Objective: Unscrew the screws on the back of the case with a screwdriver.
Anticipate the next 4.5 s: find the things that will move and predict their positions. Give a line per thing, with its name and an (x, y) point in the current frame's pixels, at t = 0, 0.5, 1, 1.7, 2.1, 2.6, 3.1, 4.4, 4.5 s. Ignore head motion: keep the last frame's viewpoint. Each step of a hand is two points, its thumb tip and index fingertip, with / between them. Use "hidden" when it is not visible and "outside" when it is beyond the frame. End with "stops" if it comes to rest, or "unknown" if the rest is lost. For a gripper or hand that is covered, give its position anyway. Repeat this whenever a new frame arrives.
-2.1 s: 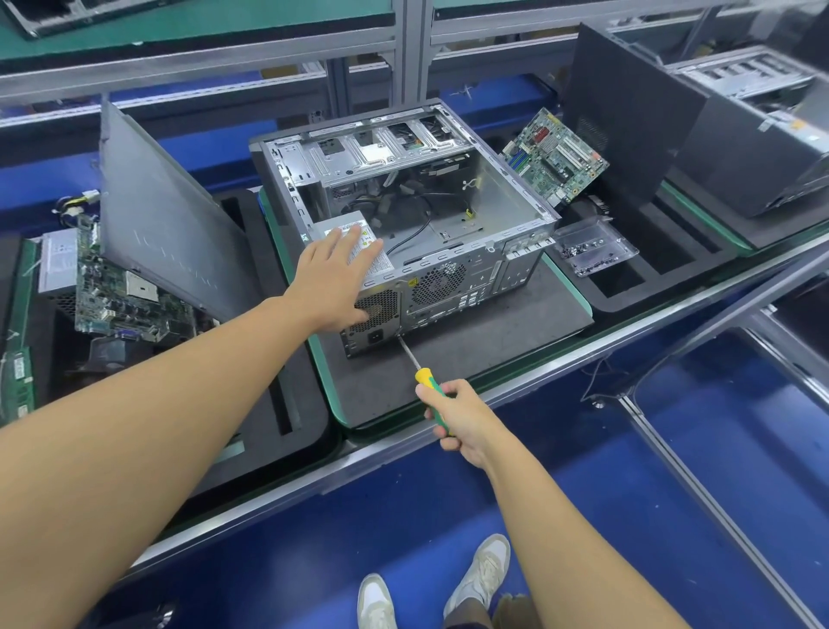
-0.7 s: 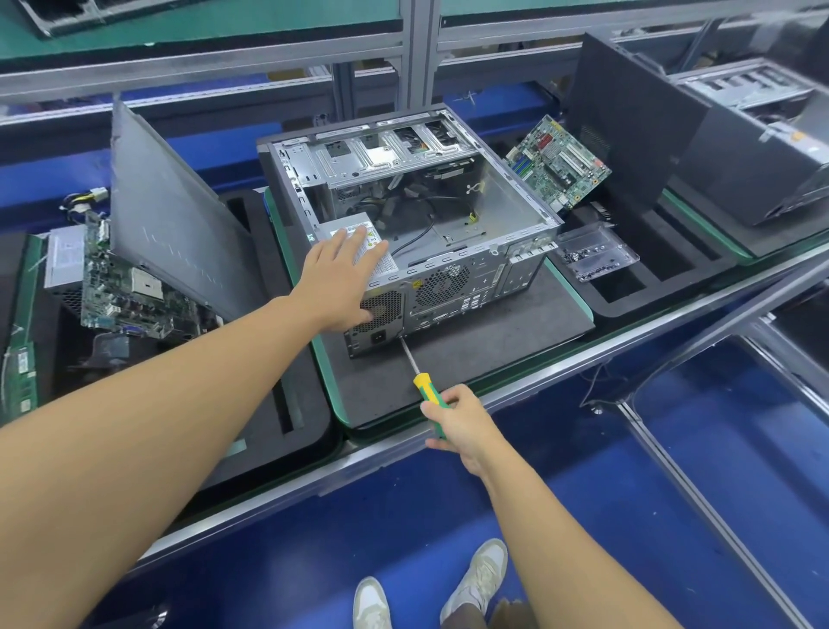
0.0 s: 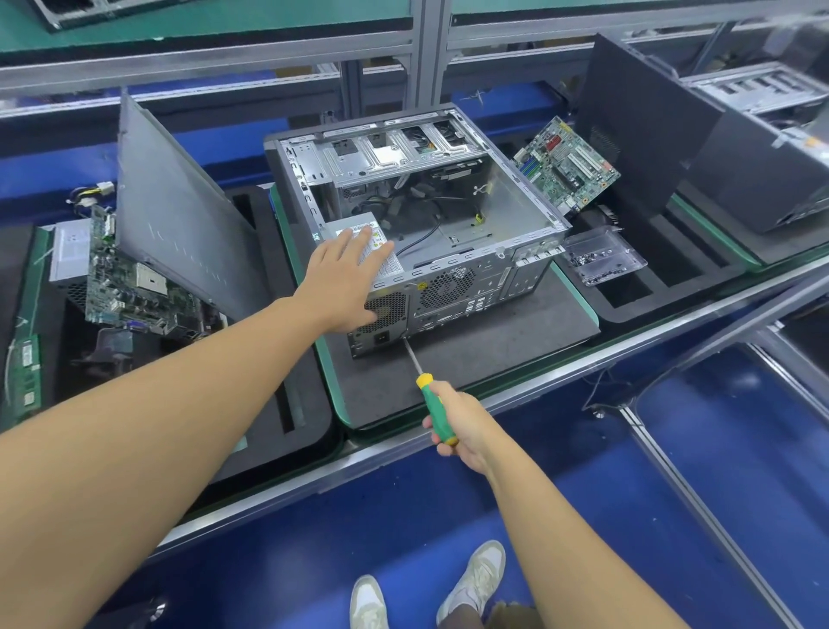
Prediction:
green and yellow screwdriver: (427, 385) (428, 384) (432, 381) (451, 398) (526, 368) (687, 325) (671, 297) (389, 368) (387, 367)
small screw: hidden hidden (412, 337) (408, 357) hidden hidden hidden hidden hidden
left hand: (376, 314)/(387, 237) (377, 313)/(388, 239) (398, 346)/(407, 353) (407, 357)/(408, 343) (461, 331)/(470, 334) (585, 257)/(592, 261) (612, 233)/(619, 226) (366, 310)/(388, 262) (366, 308)/(389, 264)
right hand: (430, 387)/(429, 408) (430, 383)/(428, 397) (423, 390)/(439, 393) (459, 417)/(463, 410) (535, 388)/(539, 381) (687, 344)/(691, 345) (671, 314)/(670, 314) (391, 374)/(380, 345) (391, 374)/(380, 346)

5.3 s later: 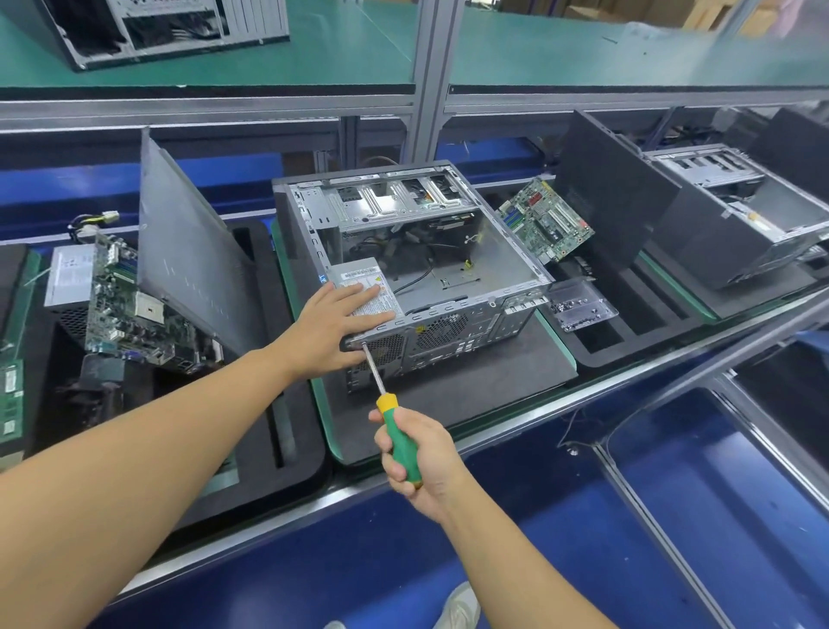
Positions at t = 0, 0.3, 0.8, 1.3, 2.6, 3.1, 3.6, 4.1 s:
left hand: (366, 353)/(390, 308) (355, 360)/(388, 306) (420, 383)/(396, 414) (398, 391)/(406, 387) (409, 398)/(404, 401) (410, 392)/(408, 398) stops
right hand: (392, 414)/(372, 422) (389, 411)/(404, 412) (390, 409)/(409, 406) (417, 426)/(399, 442) (387, 443)/(401, 424) (398, 440)/(401, 431) (407, 433)/(403, 433) (411, 437)/(405, 429)

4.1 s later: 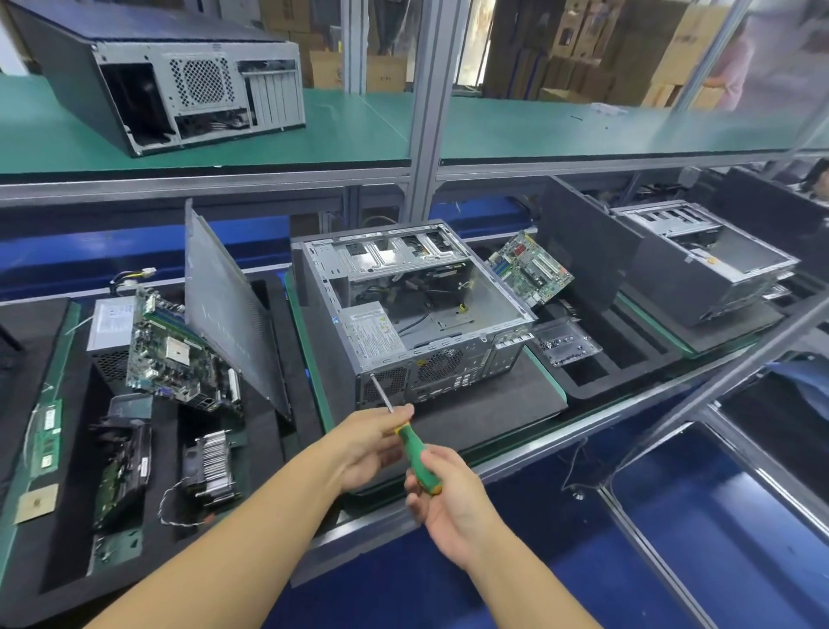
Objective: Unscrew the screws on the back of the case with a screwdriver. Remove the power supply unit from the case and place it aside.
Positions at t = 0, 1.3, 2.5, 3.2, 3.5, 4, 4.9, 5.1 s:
green and yellow screwdriver: (403, 429) (405, 421) (412, 428) (614, 358) (646, 337) (627, 305) (428, 312) (427, 336)
left hand: (414, 415)/(414, 416) (405, 422)/(406, 407) (373, 385)/(377, 387) (560, 368)/(568, 367) (570, 339)/(574, 337) (574, 317)/(591, 317) (392, 394)/(400, 319) (382, 384)/(392, 312)
right hand: (414, 456)/(409, 450) (426, 437)/(407, 447) (426, 454)/(424, 446) (606, 378)/(596, 376) (643, 360)/(633, 357) (622, 325)/(612, 326) (436, 321)/(435, 321) (440, 343)/(436, 337)

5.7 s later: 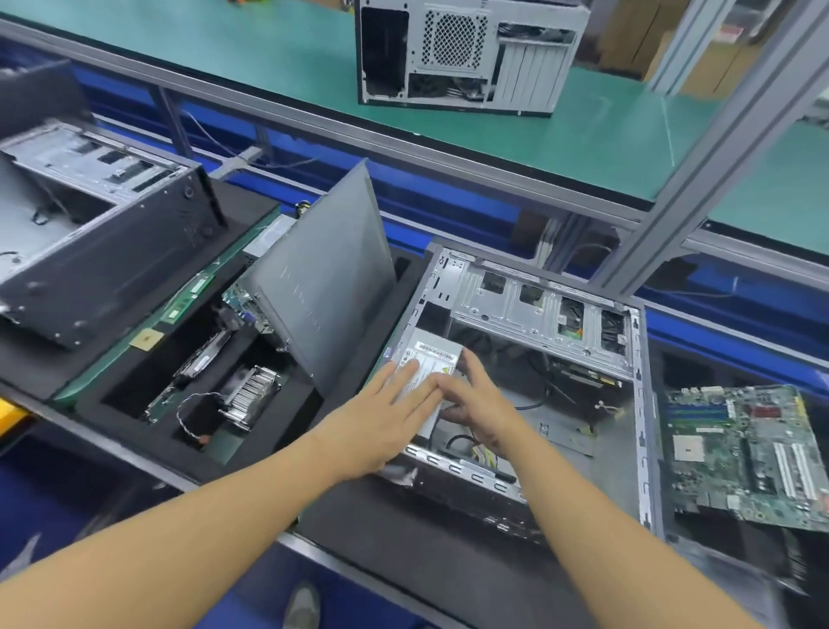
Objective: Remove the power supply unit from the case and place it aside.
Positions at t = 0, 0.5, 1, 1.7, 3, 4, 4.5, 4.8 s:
gray power supply unit: (425, 379) (416, 382) (413, 375) (415, 369) (563, 353) (616, 420) outside outside
left hand: (385, 434)/(430, 378) (411, 358)/(410, 312) (419, 343)/(409, 349) (414, 335)/(415, 326) (530, 311)/(536, 356) (645, 341)/(652, 290) outside outside
right hand: (429, 374)/(441, 349) (400, 431)/(417, 321) (409, 427)/(408, 318) (405, 418)/(402, 318) (635, 362)/(633, 274) (629, 438)/(733, 369) (822, 540)/outside outside

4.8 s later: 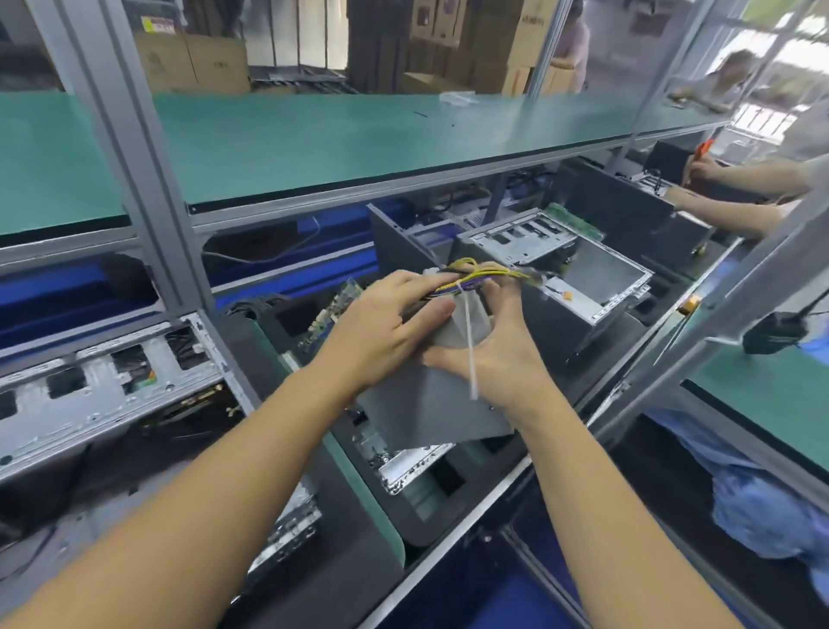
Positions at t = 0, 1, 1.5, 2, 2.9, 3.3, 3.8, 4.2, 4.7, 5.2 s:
gray power supply unit: (434, 376) (507, 390) (523, 389) (518, 385) (503, 394) (478, 399) (473, 420) (469, 427) (474, 416) (474, 416)
long orange and black screwdriver: hidden (474, 440) hidden hidden (473, 344) (393, 292) (374, 280) (401, 280) (465, 334) (488, 419)
left hand: (448, 296)/(459, 273) (447, 371)/(451, 378) (466, 456)/(469, 447) (470, 457)/(477, 451) (473, 350)/(478, 331) (393, 293)/(397, 277) (376, 281)/(375, 267) (405, 283)/(398, 270) (477, 339)/(472, 320) (426, 394)/(431, 412)
right hand: (420, 352)/(460, 274) (481, 374)/(497, 345) (491, 377)/(507, 347) (492, 373)/(507, 342) (485, 371)/(500, 342) (446, 385)/(455, 353) (439, 410)/(448, 379) (437, 419)/(448, 376) (452, 320)/(428, 354) (468, 419)/(474, 425)

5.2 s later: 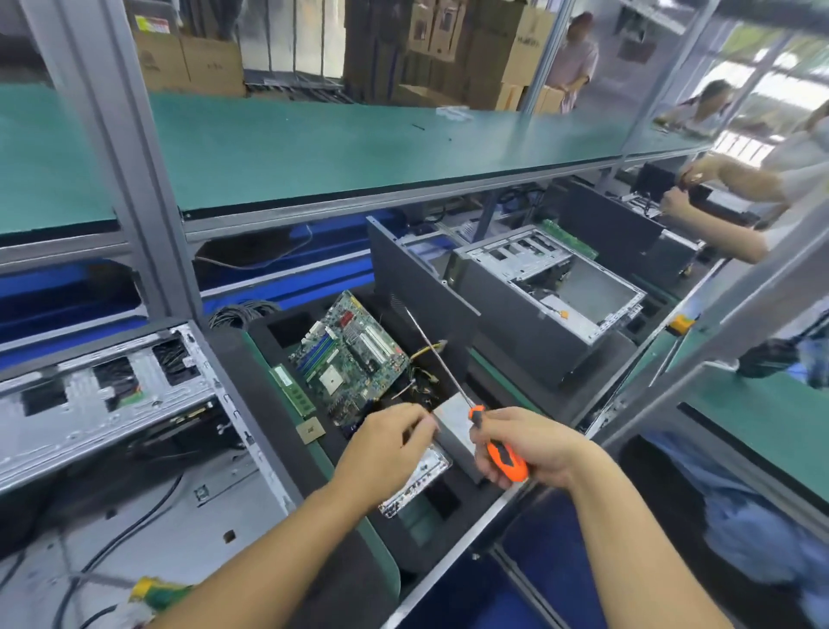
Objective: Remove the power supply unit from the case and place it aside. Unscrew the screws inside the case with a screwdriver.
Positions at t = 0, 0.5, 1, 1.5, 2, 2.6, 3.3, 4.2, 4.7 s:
green and yellow screwdriver: (148, 591) (148, 591) (148, 591) (148, 591) (148, 591) (150, 588) (152, 584) (164, 524) (215, 415)
long orange and black screwdriver: (494, 444) (562, 475) (548, 445) (490, 407) (494, 407) (500, 418) stops
left hand: (431, 416)/(435, 435) (424, 462)/(414, 483) (426, 440)/(418, 461) (422, 442)/(421, 456) (422, 438)/(420, 453) (294, 445)/(302, 453) outside outside outside
right hand: (472, 442)/(479, 448) (565, 488)/(562, 493) (545, 451)/(543, 461) (497, 413)/(493, 414) (495, 415)/(502, 403) (353, 409)/(339, 409) (188, 579)/(209, 568) (172, 473)/(204, 495) (254, 369)/(251, 396)

